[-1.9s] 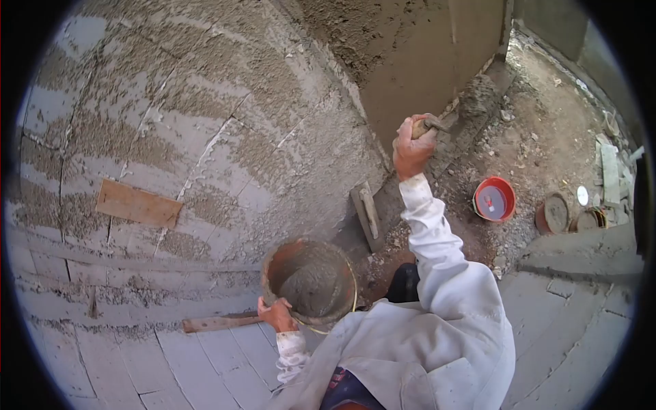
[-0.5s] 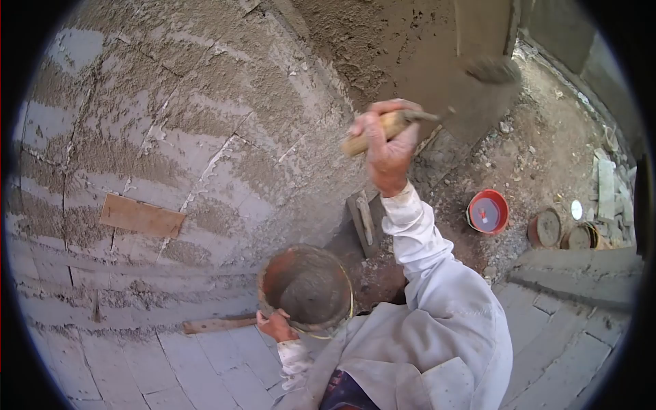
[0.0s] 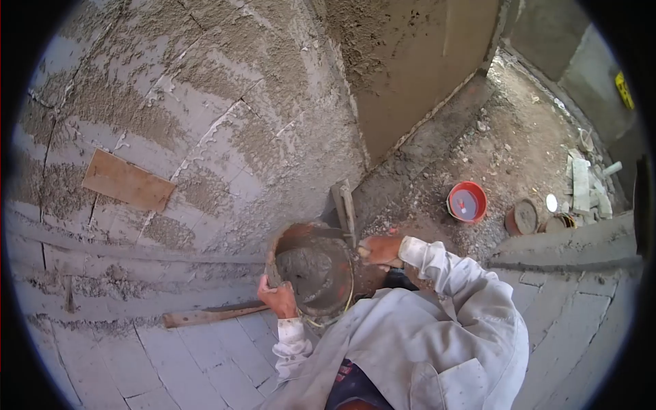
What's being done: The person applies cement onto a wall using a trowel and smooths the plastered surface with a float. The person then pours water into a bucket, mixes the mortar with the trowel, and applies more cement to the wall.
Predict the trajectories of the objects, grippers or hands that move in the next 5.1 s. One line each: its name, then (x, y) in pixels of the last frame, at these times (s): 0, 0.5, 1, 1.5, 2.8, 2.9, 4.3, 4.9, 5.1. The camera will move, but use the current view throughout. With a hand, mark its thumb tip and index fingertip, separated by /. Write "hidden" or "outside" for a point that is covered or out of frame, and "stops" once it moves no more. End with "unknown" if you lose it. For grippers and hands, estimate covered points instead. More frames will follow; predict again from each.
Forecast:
mortar bucket with yellow handle: (311, 272) (315, 251) (319, 246) (321, 252) (306, 254) (305, 253) (324, 257) (334, 281) (329, 284)
trowel with wooden handle: (346, 249) (339, 253) (471, 101) (354, 231) (310, 78) (275, 101) (429, 110) (333, 277) (356, 275)
left hand: (283, 281)/(279, 277) (288, 262)/(282, 255) (287, 263)/(280, 259) (290, 268)/(286, 266) (276, 277)/(267, 274) (276, 279)/(268, 276) (292, 280)/(287, 275) (305, 297)/(300, 281) (312, 298)/(304, 277)
right hand: (366, 259)/(369, 256) (364, 265)/(355, 266) (429, 96)/(436, 95) (364, 240)/(366, 238) (322, 104)/(325, 96) (296, 116)/(298, 106) (404, 100)/(412, 99) (349, 292)/(356, 284) (354, 291)/(358, 294)

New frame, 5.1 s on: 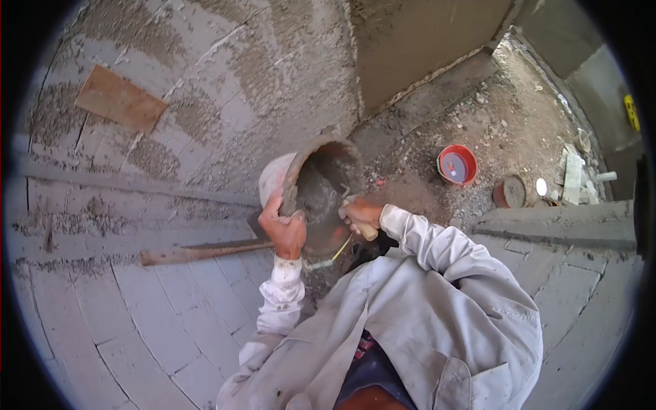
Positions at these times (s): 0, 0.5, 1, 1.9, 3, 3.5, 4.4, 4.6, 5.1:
mortar bucket with yellow handle: (315, 197) (327, 154) (306, 170) (323, 199) (324, 172) (341, 192) (349, 144) (350, 143) (357, 147)
trowel with wooden handle: (342, 201) (374, 140) (565, 29) (348, 219) (368, 69) (355, 220) (491, 11) (398, 53) (363, 186)
left hand: (296, 211)/(290, 187) (296, 169)/(287, 158) (273, 188)/(264, 185) (295, 210)/(289, 195) (289, 194)/(284, 188) (325, 207)/(316, 183) (321, 167)/(311, 158) (317, 160)/(311, 152) (346, 166)/(338, 138)
right hand: (340, 217)/(344, 222) (393, 159)/(384, 156) (524, 2)/(532, 5) (362, 221)/(355, 224) (381, 91)/(379, 85) (368, 219)/(366, 221) (469, 11)/(475, 11) (417, 75)/(415, 70) (373, 186)/(371, 191)

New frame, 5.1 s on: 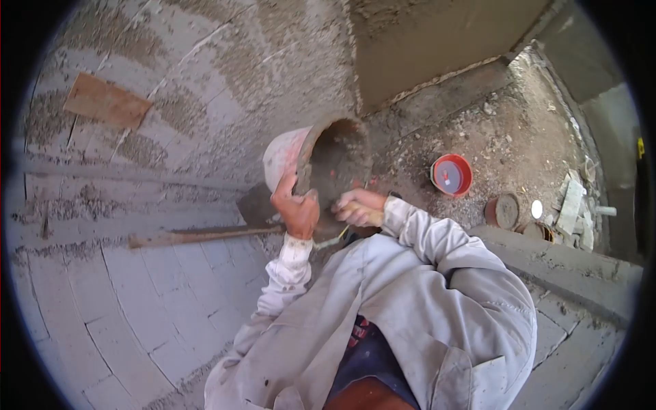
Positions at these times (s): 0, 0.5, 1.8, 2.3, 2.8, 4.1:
mortar bucket with yellow handle: (321, 172) (341, 143) (289, 221) (294, 211) (298, 192) (296, 210)
trowel with wooden handle: (332, 204) (447, 74) (310, 206) (318, 206) hidden (301, 226)
left hand: (307, 191)/(302, 162) (305, 157)/(296, 150) (274, 241)/(263, 220) (256, 221)/(248, 214) (262, 205)/(255, 203) (275, 225)/(267, 205)
right hand: (341, 206)/(339, 210) (460, 109)/(451, 102) (316, 227)/(321, 227) (343, 226)/(332, 226) unknown

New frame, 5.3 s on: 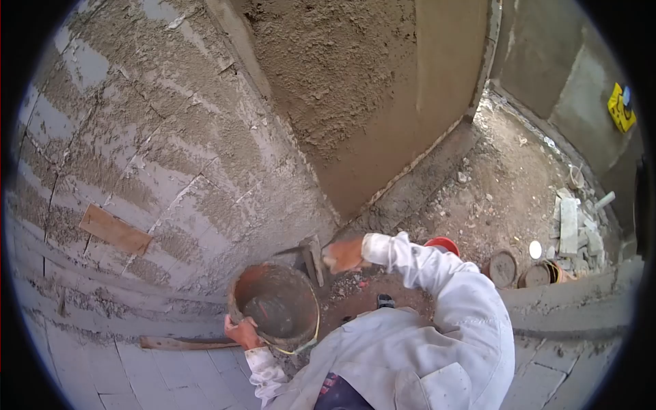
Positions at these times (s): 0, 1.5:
mortar bucket with yellow handle: (274, 305) (246, 310)
trowel with wooden handle: (311, 249) (242, 269)
left hand: (247, 321)/(241, 314) (221, 322)/(210, 320)
right hand: (337, 265)/(338, 262) (248, 308)/(241, 293)

